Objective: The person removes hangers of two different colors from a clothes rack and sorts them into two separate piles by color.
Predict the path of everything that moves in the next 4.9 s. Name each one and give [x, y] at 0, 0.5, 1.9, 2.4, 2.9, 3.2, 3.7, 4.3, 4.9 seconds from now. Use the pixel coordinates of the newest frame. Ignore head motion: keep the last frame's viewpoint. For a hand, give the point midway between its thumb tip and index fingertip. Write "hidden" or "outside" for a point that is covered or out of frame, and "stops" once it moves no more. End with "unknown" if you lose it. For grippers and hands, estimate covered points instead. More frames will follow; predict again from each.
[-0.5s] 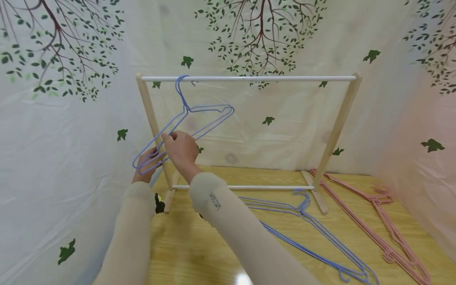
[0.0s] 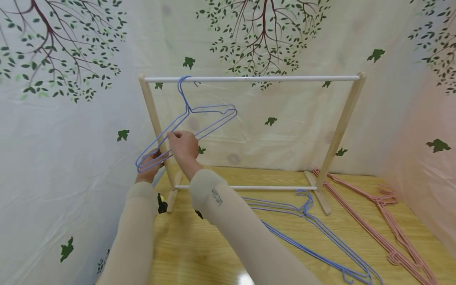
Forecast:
blue wire hanger: [190, 126] [191, 125] [221, 140] [235, 135] [242, 131] [248, 124] [266, 123] [293, 140] [305, 169]
right hand: [170, 132] [169, 133] [208, 140] [244, 134] [256, 130] [264, 126] [282, 127] [310, 145] [322, 177]

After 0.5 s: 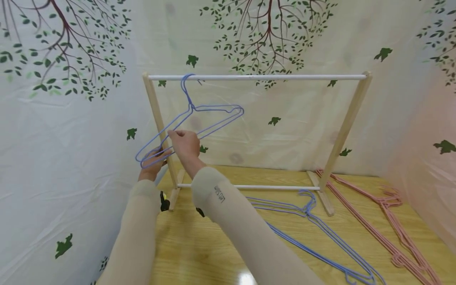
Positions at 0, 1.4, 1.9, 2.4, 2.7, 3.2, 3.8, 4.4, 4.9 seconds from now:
blue wire hanger: [194, 124] [225, 140] [240, 136] [248, 132] [254, 124] [272, 123] [300, 141] [312, 171] [315, 210]
right hand: [172, 132] [212, 141] [249, 134] [260, 130] [268, 126] [287, 128] [316, 146] [328, 178] [329, 211]

